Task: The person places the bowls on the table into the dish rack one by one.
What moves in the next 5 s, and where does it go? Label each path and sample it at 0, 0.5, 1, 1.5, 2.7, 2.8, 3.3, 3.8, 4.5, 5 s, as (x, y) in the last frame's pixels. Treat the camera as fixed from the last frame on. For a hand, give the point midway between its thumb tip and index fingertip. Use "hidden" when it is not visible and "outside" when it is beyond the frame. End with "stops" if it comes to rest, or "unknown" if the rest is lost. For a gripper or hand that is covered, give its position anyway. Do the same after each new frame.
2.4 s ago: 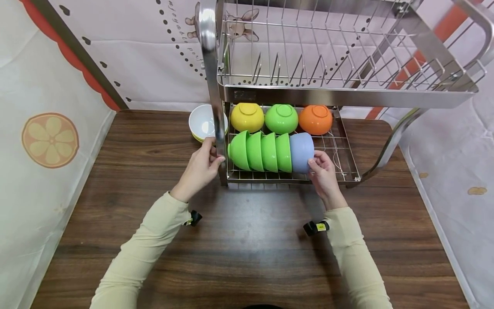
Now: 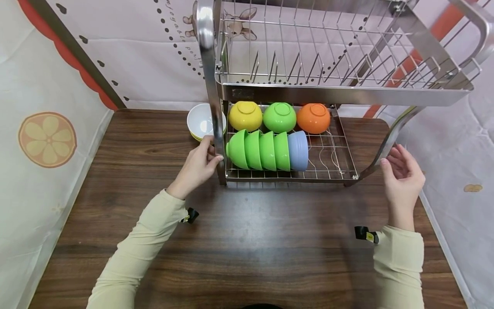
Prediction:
left hand: (216, 149) (216, 149) (215, 148) (213, 144) (183, 111) (183, 112) (185, 113) (184, 113) (183, 107) (175, 113)

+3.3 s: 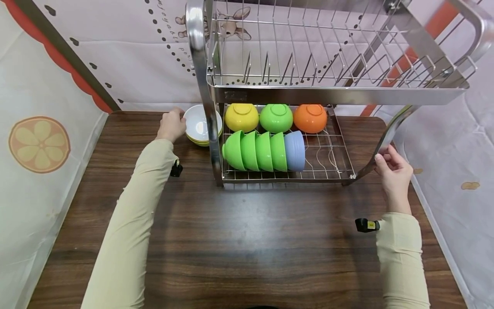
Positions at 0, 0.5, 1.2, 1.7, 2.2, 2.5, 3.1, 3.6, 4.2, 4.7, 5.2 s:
white bowl: (201, 123) (201, 122) (200, 118) (191, 127) (183, 145) (183, 158) (184, 178) (191, 193) (207, 202) (217, 203) (227, 205)
left hand: (179, 114) (179, 115) (177, 109) (170, 115) (160, 132) (160, 143) (164, 161) (174, 175) (192, 181) (204, 182) (213, 182)
right hand: (378, 149) (379, 149) (378, 149) (378, 149) (377, 149) (377, 149) (377, 150) (377, 149) (376, 150) (376, 151) (364, 147)

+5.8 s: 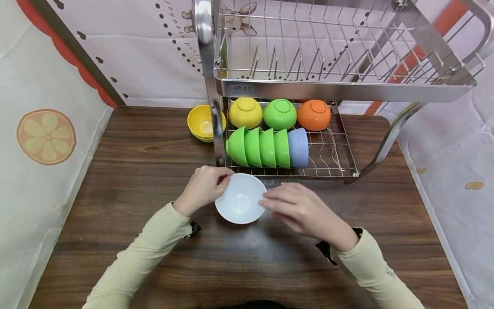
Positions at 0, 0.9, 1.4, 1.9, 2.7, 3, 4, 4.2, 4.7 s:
white bowl: (241, 198) (246, 196) (252, 194) (270, 184) (329, 152) (335, 147) (328, 149) (325, 149) (321, 150)
left hand: (229, 176) (235, 175) (240, 172) (236, 162) (212, 142) stops
right hand: (263, 209) (251, 220) (258, 218) (275, 210) (330, 174) (340, 166) (338, 155) (334, 154) (327, 154)

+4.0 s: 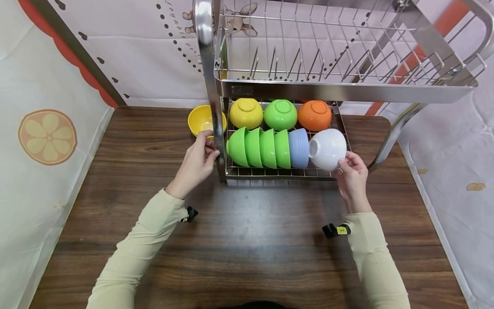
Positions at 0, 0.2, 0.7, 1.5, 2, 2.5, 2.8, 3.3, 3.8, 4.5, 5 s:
white bowl: (328, 149) (326, 149) (321, 150) (313, 150) stops
right hand: (338, 156) (335, 155) (327, 155) (314, 157) (314, 157) (316, 157) (336, 152) (383, 146) (387, 147) (382, 150) (382, 149)

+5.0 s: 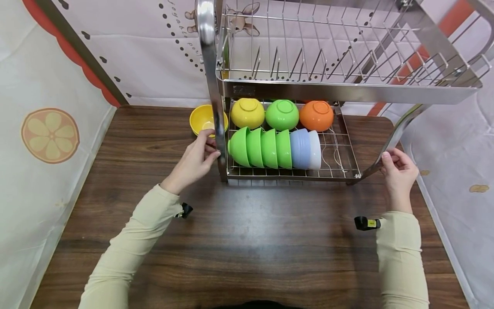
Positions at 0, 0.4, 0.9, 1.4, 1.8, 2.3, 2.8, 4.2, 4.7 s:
yellow bowl: (207, 120) (207, 120) (207, 120) (207, 120) (208, 121) (208, 121) (207, 120) (190, 132) (186, 149)
left hand: (215, 143) (204, 132) (190, 114) (189, 113) (187, 115) (187, 119) (185, 114) (166, 119) (163, 135)

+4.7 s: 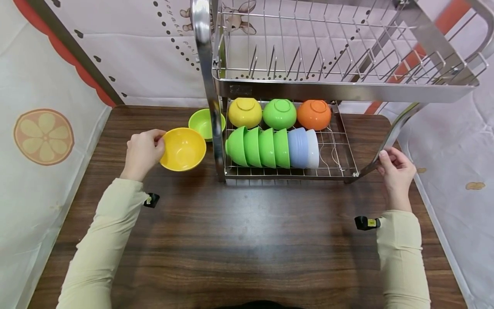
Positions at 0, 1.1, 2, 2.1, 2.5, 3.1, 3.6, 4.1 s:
yellow bowl: (182, 149) (192, 182) (217, 192) (219, 192) (231, 195) (245, 196) (250, 196) (255, 195)
left hand: (159, 135) (173, 164) (200, 171) (202, 170) (215, 173) (227, 175) (231, 177) (236, 177)
right hand: (381, 148) (381, 149) (381, 149) (381, 149) (381, 149) (380, 149) (376, 144) (290, 182)

